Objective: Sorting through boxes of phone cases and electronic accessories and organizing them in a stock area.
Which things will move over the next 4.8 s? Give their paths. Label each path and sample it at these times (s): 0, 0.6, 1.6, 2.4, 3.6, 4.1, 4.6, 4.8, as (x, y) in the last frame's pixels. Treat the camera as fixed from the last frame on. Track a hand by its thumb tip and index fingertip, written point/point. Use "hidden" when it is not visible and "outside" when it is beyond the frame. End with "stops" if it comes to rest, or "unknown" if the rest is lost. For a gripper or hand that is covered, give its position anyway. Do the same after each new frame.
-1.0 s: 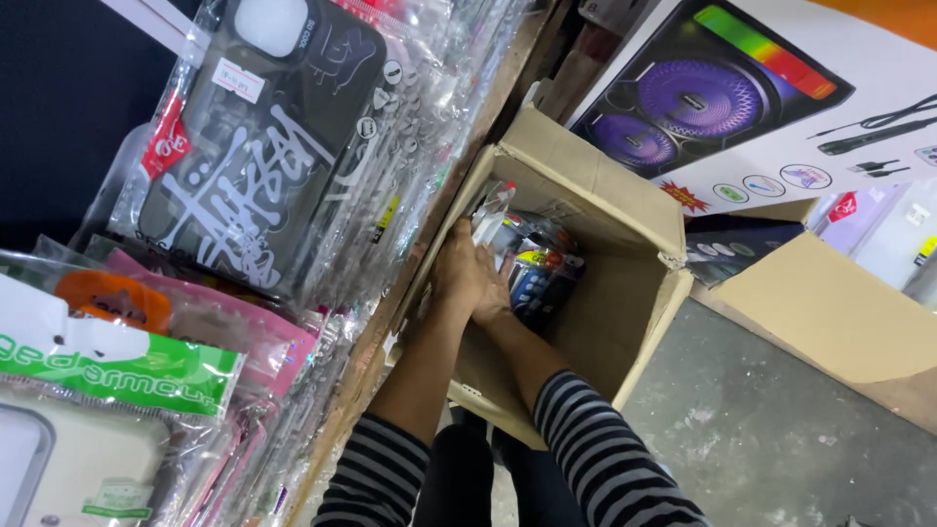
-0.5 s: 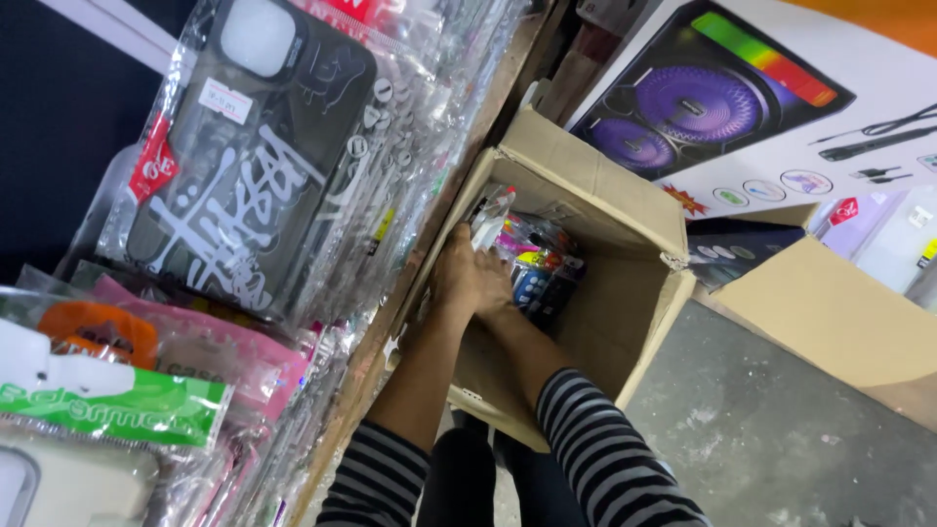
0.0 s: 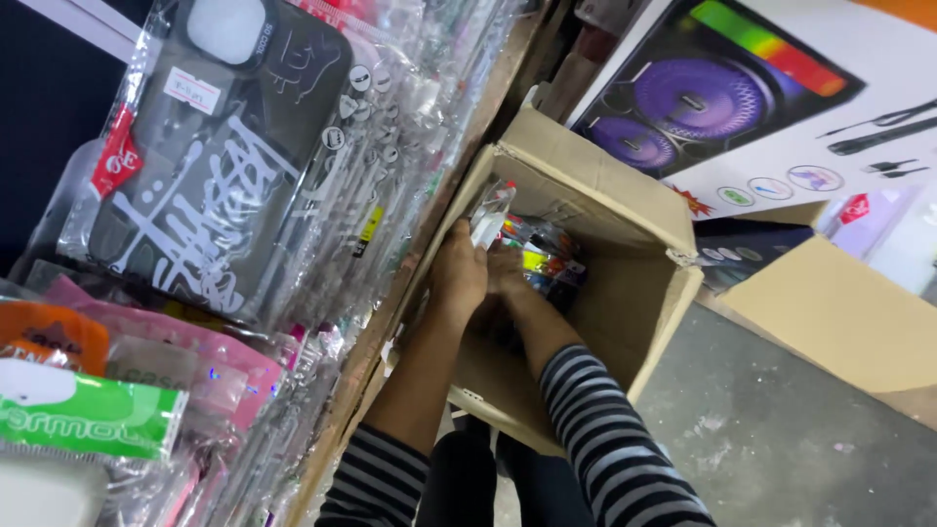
stack of packaged phone cases with a pink case: (488, 222) (471, 255) (675, 387) outside outside outside outside outside
left hand: (478, 252)/(467, 233) (460, 230)/(450, 195) (674, 394)/(627, 320) unknown
right hand: (511, 246)/(514, 248) (480, 311)/(473, 282) outside/(891, 314) unknown

